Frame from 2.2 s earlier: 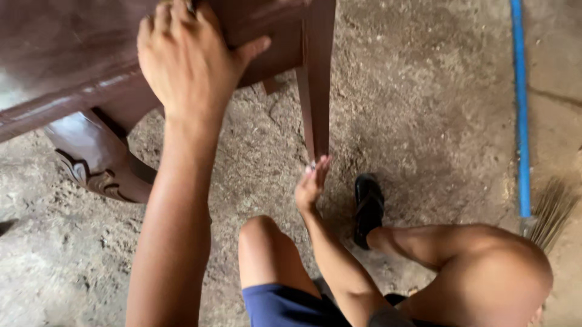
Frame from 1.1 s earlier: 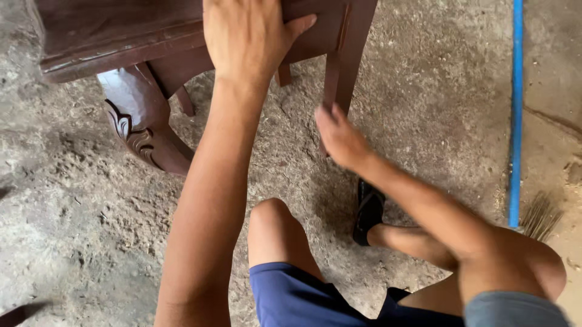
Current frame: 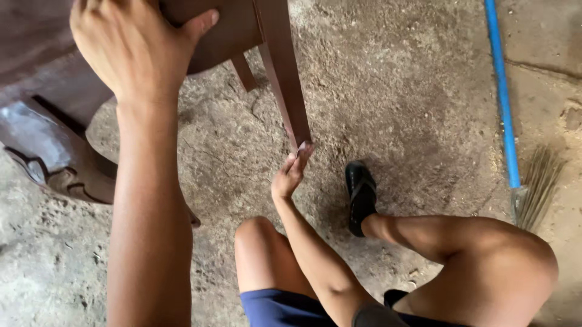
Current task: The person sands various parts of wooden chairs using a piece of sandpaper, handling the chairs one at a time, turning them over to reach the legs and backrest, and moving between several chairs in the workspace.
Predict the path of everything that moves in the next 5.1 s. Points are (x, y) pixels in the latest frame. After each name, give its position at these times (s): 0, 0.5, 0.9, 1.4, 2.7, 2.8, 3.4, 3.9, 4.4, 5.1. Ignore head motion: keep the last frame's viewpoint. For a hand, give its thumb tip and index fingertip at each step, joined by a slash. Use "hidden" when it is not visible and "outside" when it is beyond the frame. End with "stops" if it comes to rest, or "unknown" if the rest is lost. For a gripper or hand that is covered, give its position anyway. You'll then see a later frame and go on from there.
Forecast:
pink sandpaper piece: (302, 148) (297, 116) (292, 55) (262, 12) outside hidden hidden hidden hidden hidden
dark and yellow worn sanding pad: hidden outside (147, 2) (161, 42) outside outside hidden hidden hidden hidden
left hand: (203, 22)/(136, 6) (224, 41)/(147, 13) (232, 55)/(157, 22) (240, 78)/(179, 47) (107, 147)/(10, 59) (126, 163)/(5, 64) unknown
right hand: (296, 157)/(310, 146) (281, 131)/(293, 109) (279, 82)/(289, 50) (267, 43)/(255, 11) outside unknown

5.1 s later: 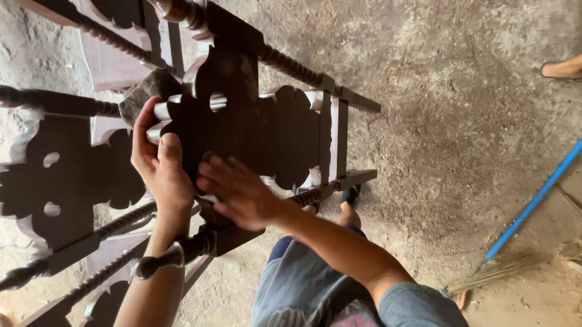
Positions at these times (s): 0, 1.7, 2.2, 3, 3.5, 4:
carved brown wooden chair: (264, 136) (269, 148) (265, 137) (283, 142) (293, 127) (289, 126)
pink sandpaper piece: (208, 171) (298, 114) (255, 144) (280, 55) (242, 151) (288, 201)
dark and yellow worn sanding pad: (147, 95) hidden (139, 86) (139, 99) (169, 108) (203, 216)
left hand: (170, 139)/(159, 107) (169, 136)/(157, 106) (156, 134)/(148, 103) (168, 132)/(161, 99) (171, 143)/(182, 106) (190, 268)/(218, 214)
right hand: (213, 201)/(201, 176) (290, 138)/(296, 123) (258, 164)/(256, 143) (269, 70)/(275, 39) (256, 161)/(251, 143) (287, 207)/(273, 197)

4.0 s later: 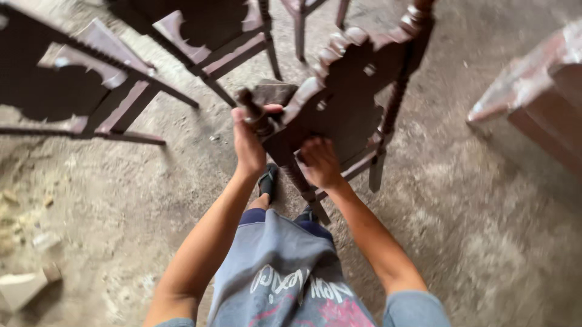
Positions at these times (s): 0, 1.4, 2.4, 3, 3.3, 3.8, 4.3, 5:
carved brown wooden chair: (341, 123) (348, 129) (344, 124) (343, 98) (336, 105) (340, 119) (353, 131) (331, 121)
pink sandpaper piece: (305, 154) (540, 110) (481, 251) (353, 83) (370, 119) (344, 168) (306, 162) (329, 162)
dark and yellow worn sanding pad: (273, 94) (306, 71) (364, 54) (340, 31) hidden hidden hidden (333, 87)
left hand: (230, 110)/(276, 105) (298, 95)/(294, 87) (351, 48)/(350, 46) (335, 40)/(343, 51) (344, 68)/(342, 63) (345, 73)/(344, 62) (324, 86)/(328, 66) (328, 89)/(331, 79)
right hand: (299, 157)/(301, 141) (529, 122)/(513, 105) (464, 262)/(484, 265) (332, 90)/(337, 74) (343, 123)/(359, 116) (316, 158)/(333, 162) (295, 165)/(310, 166) (310, 141)/(315, 142)

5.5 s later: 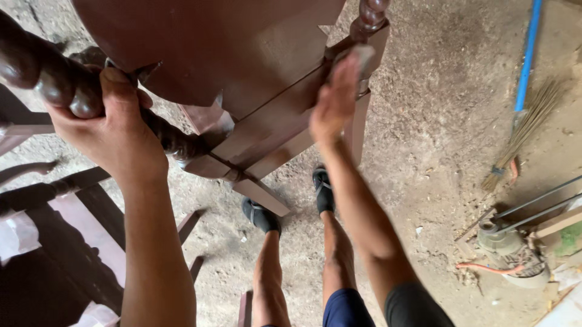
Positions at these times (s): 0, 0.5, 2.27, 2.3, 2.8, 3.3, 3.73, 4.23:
carved brown wooden chair: (246, 77) (248, 87) (314, 225) (314, 225) (305, 202) (301, 196) (307, 188) (306, 190)
pink sandpaper piece: (356, 59) (269, 137) (302, 199) (292, 196) (285, 201) (326, 168) (298, 176) (292, 167)
dark and yellow worn sanding pad: (96, 59) (93, 59) (196, 236) (209, 234) (265, 197) (255, 189) (256, 183) (253, 187)
left hand: (119, 71)/(93, 68) (117, 74)/(91, 65) (249, 225)/(210, 223) (259, 225)/(220, 223) (266, 205)/(251, 201) (260, 196)/(245, 195) stops
right hand: (321, 92)/(334, 68) (272, 148)/(271, 132) (294, 210)/(294, 210) (290, 208)/(288, 207) (287, 204)/(281, 204) (309, 179)/(311, 170) (306, 178)/(307, 174) (293, 179)/(288, 177)

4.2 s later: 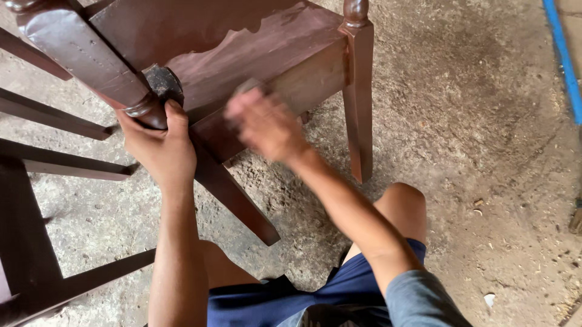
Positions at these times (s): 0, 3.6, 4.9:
carved brown wooden chair: (227, 45) (250, 91) (273, 51)
pink sandpaper piece: (246, 94) (292, 192) (366, 33)
dark and yellow worn sanding pad: (164, 84) hidden (205, 127)
left hand: (173, 105)/(144, 90) (171, 89)/(183, 94) (208, 142)/(167, 117)
right hand: (249, 118)/(239, 110) (301, 193)/(300, 195) outside/(401, 6)

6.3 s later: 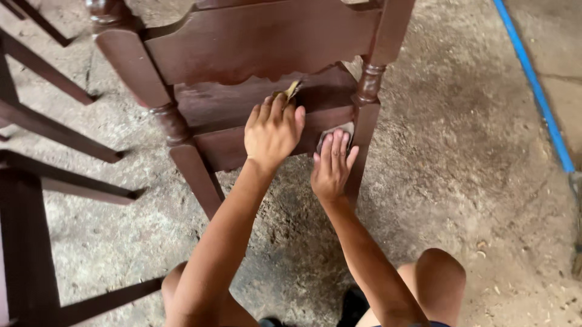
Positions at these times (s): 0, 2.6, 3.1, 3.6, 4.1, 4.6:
carved brown wooden chair: (264, 59) hidden hidden (238, 118) (251, 36) (259, 48)
pink sandpaper piece: (338, 134) hidden (334, 237) (365, 233) (376, 77) (386, 72)
dark and yellow worn sanding pad: (291, 91) hidden hidden hidden (284, 71) (289, 88)
right hand: (318, 147)/(332, 128) (332, 251)/(326, 242) (332, 241)/(344, 231) (355, 234)/(362, 226) (363, 93)/(383, 70) (398, 97)/(400, 80)

